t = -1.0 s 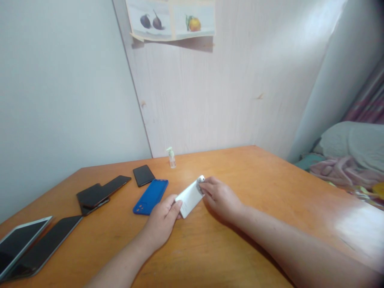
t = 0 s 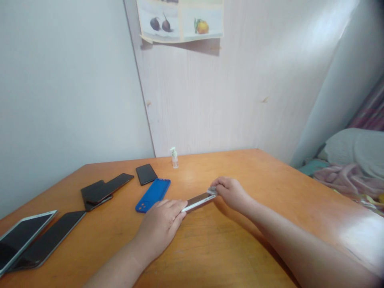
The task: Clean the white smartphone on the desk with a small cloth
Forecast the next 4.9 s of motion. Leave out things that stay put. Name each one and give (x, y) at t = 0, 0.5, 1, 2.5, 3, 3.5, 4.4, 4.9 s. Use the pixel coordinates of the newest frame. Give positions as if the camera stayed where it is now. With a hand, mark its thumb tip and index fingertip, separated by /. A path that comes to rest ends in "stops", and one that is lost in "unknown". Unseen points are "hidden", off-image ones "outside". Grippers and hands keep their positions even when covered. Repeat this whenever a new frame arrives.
white smartphone: (199, 201) (198, 206) (199, 205) (196, 211) stops
left hand: (183, 213)/(189, 207) (183, 220)/(186, 205) (186, 216)/(183, 197) (197, 230)/(187, 207) (195, 231)/(185, 215) (201, 236)/(187, 210) (200, 234)/(185, 208) (201, 229)/(186, 217)
right hand: (219, 188)/(212, 191) (213, 200)/(215, 201) (211, 200)/(210, 195) (204, 214)/(202, 207) (204, 211)/(203, 197) (200, 213)/(201, 196) (201, 213)/(199, 197) (198, 220)/(192, 208)

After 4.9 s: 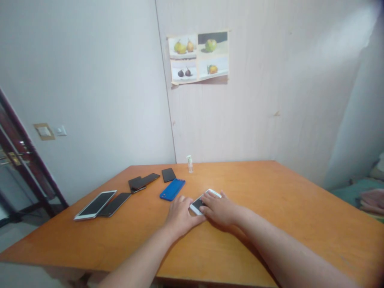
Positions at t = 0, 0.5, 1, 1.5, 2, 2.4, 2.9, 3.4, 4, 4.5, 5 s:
small gray cloth: hidden hidden hidden (210, 196) (210, 198) (210, 196) (207, 200) (203, 201) (211, 193) (214, 194) (216, 195)
left hand: (204, 217)/(194, 207) (204, 216)/(194, 208) (207, 219)/(195, 209) (204, 218)/(196, 209) (204, 219)/(199, 206) (204, 216)/(197, 199) stops
right hand: (202, 208)/(200, 201) (202, 208)/(198, 205) (207, 204)/(204, 209) (203, 213)/(200, 213) (198, 214)/(198, 209) (200, 211)/(199, 207) (199, 213)/(196, 210) (198, 214)/(194, 210) (205, 204)/(202, 200) (211, 200)/(211, 194) (208, 207)/(206, 202)

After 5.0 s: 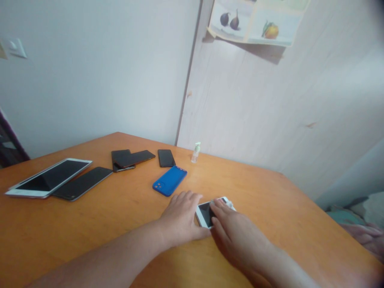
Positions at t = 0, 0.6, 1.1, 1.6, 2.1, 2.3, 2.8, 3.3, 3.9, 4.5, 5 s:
white smartphone: (211, 212) (213, 212) (213, 211) (215, 211) (216, 210) (214, 211) (216, 210) (216, 209) (218, 210) (220, 209) (221, 207)
small gray cloth: (229, 204) (236, 207) (234, 201) (219, 210) (224, 213) (233, 205) (224, 214) (224, 209) (215, 215) (208, 205) (209, 201)
left hand: (209, 231)/(203, 201) (210, 233)/(203, 209) (209, 233)/(204, 209) (209, 231)/(204, 207) (208, 230)/(204, 208) (207, 230)/(204, 208) (208, 230)/(204, 207) (206, 228)/(204, 208) (204, 225)/(203, 203) (204, 225)/(204, 205) (201, 224)/(203, 199)
right hand: (217, 218)/(211, 208) (223, 219)/(217, 209) (225, 220)/(221, 207) (220, 231)/(214, 216) (222, 235)/(215, 217) (232, 228)/(225, 217) (221, 235)/(216, 220) (221, 231)/(212, 221) (219, 234)/(205, 233) (213, 228)/(195, 217) (202, 220)/(195, 210)

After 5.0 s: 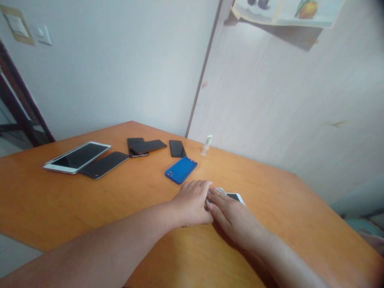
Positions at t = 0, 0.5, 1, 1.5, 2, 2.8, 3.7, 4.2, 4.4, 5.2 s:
white smartphone: (231, 199) (230, 199) (226, 202) (220, 203) (220, 203) (223, 203) (224, 202) (226, 203) (223, 201) (218, 210)
small gray cloth: (220, 192) (220, 193) (225, 196) (235, 197) (237, 195) (240, 193) (242, 195) (235, 194) (231, 196) (220, 204)
left hand: (210, 212)/(213, 190) (210, 212)/(212, 185) (213, 215)/(213, 186) (215, 217)/(213, 191) (212, 216)/(213, 200) (210, 214)/(214, 197) (211, 214)/(214, 198) (211, 215)/(213, 199) (218, 217)/(213, 198) (214, 200)/(217, 203)
right hand: (213, 208)/(205, 199) (212, 209)/(204, 199) (217, 208)/(210, 199) (221, 207)/(217, 199) (225, 205)/(221, 197) (236, 204)/(230, 198) (238, 208)/(231, 203) (239, 194)/(233, 194) (235, 191)/(234, 193) (224, 200)/(218, 200)

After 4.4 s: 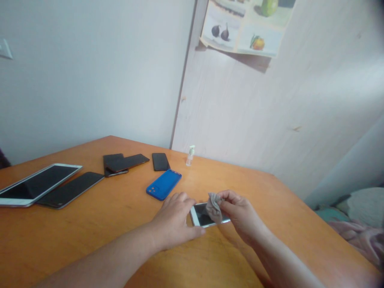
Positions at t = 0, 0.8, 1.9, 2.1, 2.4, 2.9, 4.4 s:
white smartphone: (207, 214) (202, 224) (206, 214) (207, 212) stops
small gray cloth: (214, 207) (203, 217) (206, 210) (209, 207) (215, 203) (218, 204) (213, 207)
left hand: (203, 231)/(198, 211) (198, 214)/(201, 216) (200, 231)/(198, 210) (202, 232)/(198, 210) (200, 228)/(198, 209) stops
right hand: (216, 201)/(217, 203) (206, 213)/(201, 214) (210, 222)/(204, 220) (209, 228)/(205, 212) (214, 223)/(211, 207) (215, 226)/(214, 208) (218, 226)/(209, 213)

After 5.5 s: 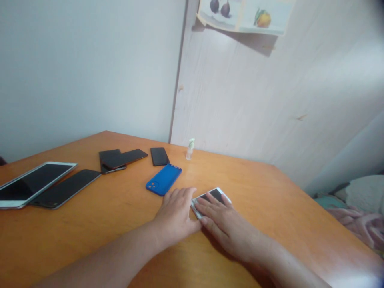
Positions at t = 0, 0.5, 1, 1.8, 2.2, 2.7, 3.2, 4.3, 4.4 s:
small gray cloth: (195, 202) (192, 201) (208, 192) (198, 200) (198, 201) (208, 198) (221, 200) (209, 211) (216, 206)
left hand: (200, 219)/(196, 194) (195, 217)/(192, 186) (201, 220)/(194, 185) (200, 218)/(195, 192) (200, 218)/(197, 196) (202, 221)/(196, 204) stops
right hand: (204, 220)/(194, 205) (199, 217)/(189, 203) (211, 201)/(206, 191) (206, 211)/(198, 199) (206, 213)/(198, 200) (214, 215)/(206, 198) (225, 215)/(218, 201) (219, 235)/(207, 215) (223, 229)/(212, 212)

